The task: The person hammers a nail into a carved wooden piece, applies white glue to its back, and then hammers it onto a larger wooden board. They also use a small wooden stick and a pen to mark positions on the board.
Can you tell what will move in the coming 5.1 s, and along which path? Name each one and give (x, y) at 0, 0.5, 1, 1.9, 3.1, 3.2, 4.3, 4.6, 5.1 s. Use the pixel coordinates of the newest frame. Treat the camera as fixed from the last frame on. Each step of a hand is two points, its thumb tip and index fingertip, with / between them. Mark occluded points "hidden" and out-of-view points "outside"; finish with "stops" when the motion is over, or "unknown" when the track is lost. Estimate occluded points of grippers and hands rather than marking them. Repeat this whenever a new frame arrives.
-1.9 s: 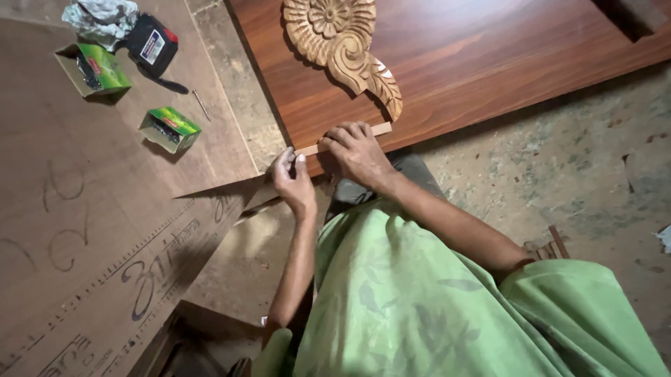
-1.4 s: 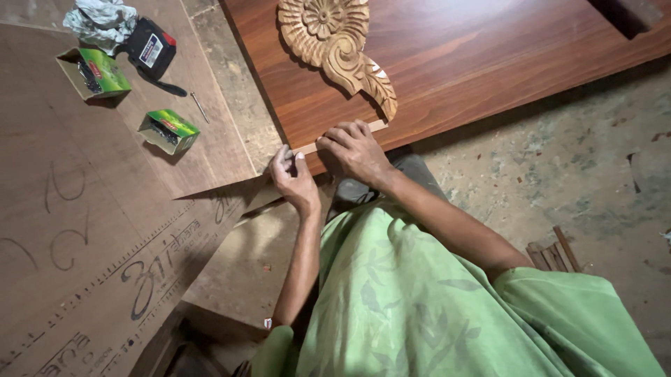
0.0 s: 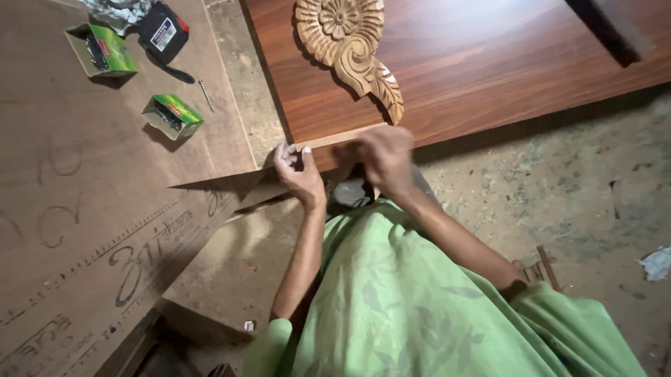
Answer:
right hand: (368, 149)/(363, 134) (410, 142)/(405, 122) (399, 146)/(394, 131) (390, 145)/(386, 125) (414, 137)/(411, 118) stops

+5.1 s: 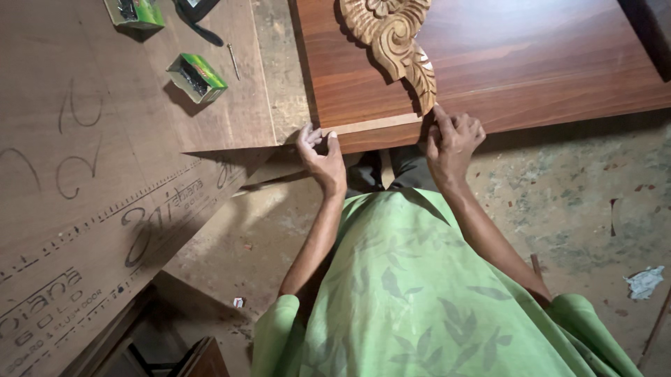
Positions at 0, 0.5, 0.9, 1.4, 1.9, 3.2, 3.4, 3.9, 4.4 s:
wooden-handled hammer: (648, 26) (648, 26) (648, 26) (648, 26) (648, 26) (649, 24) (588, 17) (476, 143) (482, 142)
left hand: (332, 134)/(309, 124) (333, 135)/(310, 124) (334, 134)/(312, 124) (387, 99)/(390, 72) (411, 99)/(434, 73) (417, 93)/(437, 76) (416, 93)/(435, 76) (410, 90)/(430, 72) (413, 92)/(431, 71)
right hand: (434, 129)/(436, 105) (434, 130)/(436, 108) (434, 128)/(438, 103) (433, 127)/(438, 102) (432, 127)/(437, 99) outside (583, 35)/(601, 19) (476, 176)/(488, 146) (484, 179)/(491, 158)

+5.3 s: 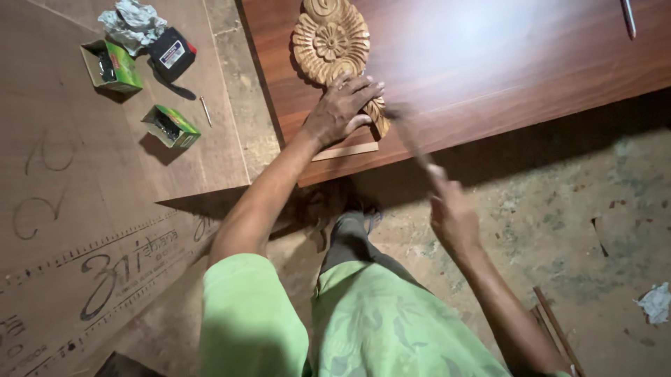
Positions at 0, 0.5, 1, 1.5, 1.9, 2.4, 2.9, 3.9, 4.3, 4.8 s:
thin flat wooden stick: (333, 153) (333, 153) (336, 135) outside outside outside outside outside outside outside
carved floral wooden ornament: (331, 43) (331, 43) (331, 43) (331, 43) (331, 43) (331, 43) (331, 43) (332, 42) (334, 40) (348, 34)
wooden-handled hammer: (425, 159) (435, 132) (473, 54) (485, 59) (482, 58) (479, 55) (479, 62) stops
left hand: (370, 125)/(381, 88) (369, 124)/(378, 90) (321, 132)/(331, 118) outside outside outside outside outside outside outside
right hand: (441, 199)/(444, 172) (442, 165)/(452, 137) (469, 67)/(484, 49) (479, 78)/(495, 60) (478, 79)/(493, 57) (474, 71)/(487, 49) (415, 22)/outside outside outside outside

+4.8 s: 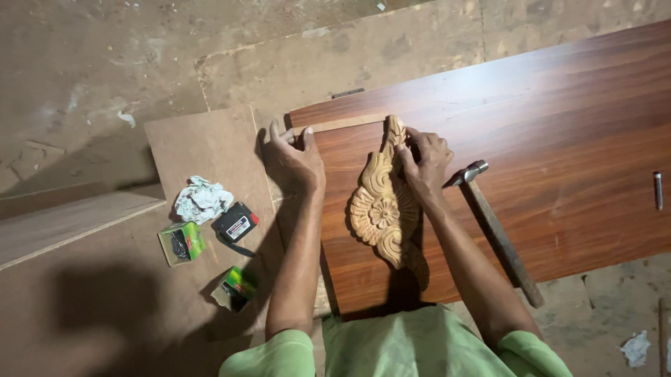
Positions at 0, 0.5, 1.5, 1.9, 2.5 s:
wooden-handled hammer: (495, 230) (495, 230) (495, 230) (495, 230) (458, 174)
left hand: (309, 129)/(273, 120) (312, 131)/(281, 119) (382, 159)/(374, 126) (386, 155)/(382, 130) (397, 150)/(380, 127)
right hand: (401, 145)/(411, 130) (397, 147)/(409, 134) (392, 143)/(404, 134) (399, 143)/(410, 127) (454, 198)/(467, 171)

